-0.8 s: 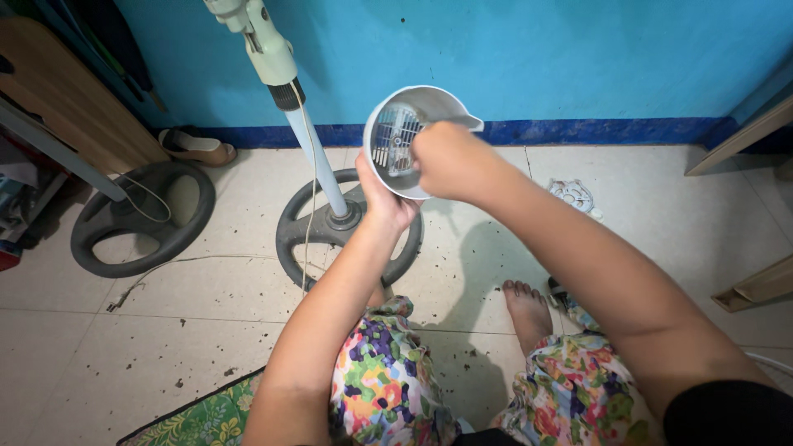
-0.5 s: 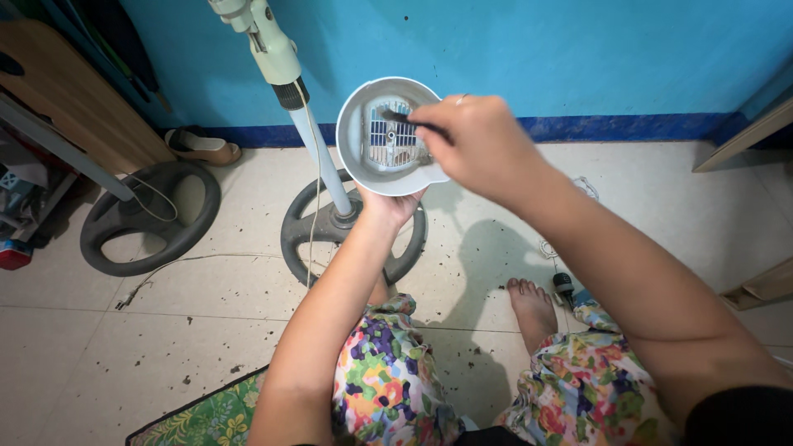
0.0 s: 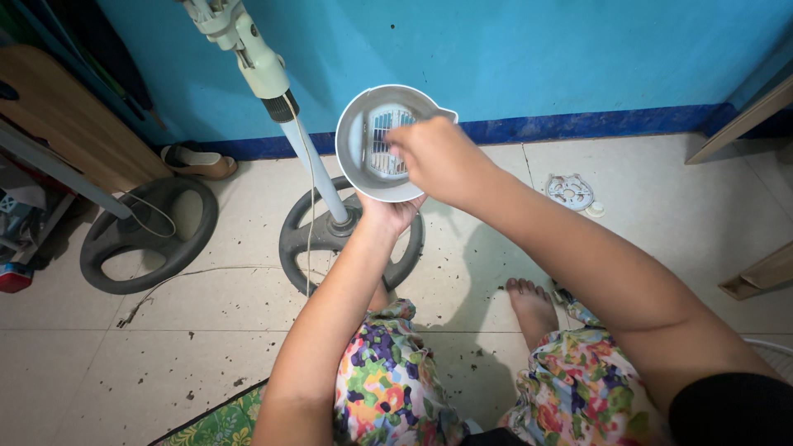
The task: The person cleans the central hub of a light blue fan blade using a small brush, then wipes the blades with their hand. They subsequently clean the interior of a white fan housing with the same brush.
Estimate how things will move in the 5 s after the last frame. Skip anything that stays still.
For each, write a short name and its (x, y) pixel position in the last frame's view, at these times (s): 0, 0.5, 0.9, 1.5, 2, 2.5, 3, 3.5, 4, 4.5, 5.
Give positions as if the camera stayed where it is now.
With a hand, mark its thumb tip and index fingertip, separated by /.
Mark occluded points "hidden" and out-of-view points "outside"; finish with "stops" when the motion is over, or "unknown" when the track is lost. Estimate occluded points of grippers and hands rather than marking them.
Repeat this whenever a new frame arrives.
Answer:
white fan motor housing: (390, 142) (392, 143) (400, 145) (407, 149) (410, 146) (409, 151) stops
small black brush: (394, 138) (387, 144) (387, 134) (398, 157) (397, 160) (397, 163) (398, 140) (392, 170) (406, 134) (413, 142) (409, 167)
right hand: (394, 152)/(382, 140) (401, 146)/(386, 134) (412, 147)/(394, 136) (411, 161)/(393, 153) (413, 153)/(394, 146) (408, 160)/(395, 152) (412, 152)/(397, 144) (410, 158)/(400, 154) (436, 144)/(423, 136) (435, 152)/(415, 142) (437, 171)/(420, 163)

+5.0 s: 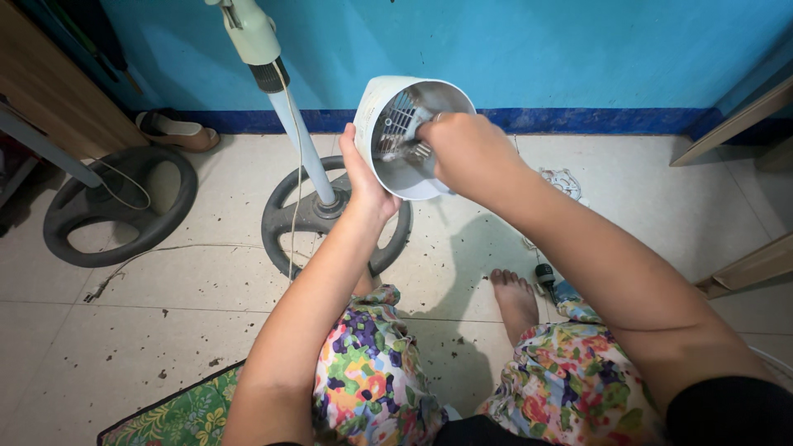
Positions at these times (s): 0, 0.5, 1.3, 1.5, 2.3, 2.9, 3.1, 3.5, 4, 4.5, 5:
white fan motor housing: (410, 135) (409, 134) (394, 130) (392, 129) (378, 132) (376, 133) (375, 132) (380, 132) (386, 135) stops
small black brush: (409, 145) (399, 156) (385, 170) (400, 144) (406, 172) (394, 160) (371, 169) (377, 145) (382, 150) (396, 154) (405, 173)
left hand: (348, 124)/(394, 111) (348, 123)/(396, 111) (329, 127)/(373, 107) (325, 127)/(368, 107) (328, 124)/(364, 106) (335, 128)/(386, 106) (333, 130)/(380, 104) (341, 122)/(373, 107) (343, 125)/(373, 109) (333, 132)/(373, 114) (319, 125)/(360, 101)
right hand: (438, 151)/(421, 141) (432, 163)/(411, 156) (432, 180)/(406, 167) (437, 172)/(415, 156) (429, 192)/(419, 182) (414, 176)/(402, 167) (403, 174)/(392, 171) (400, 157)/(393, 154) (402, 150)/(387, 146) (432, 179)/(420, 174) (449, 197)/(423, 177)

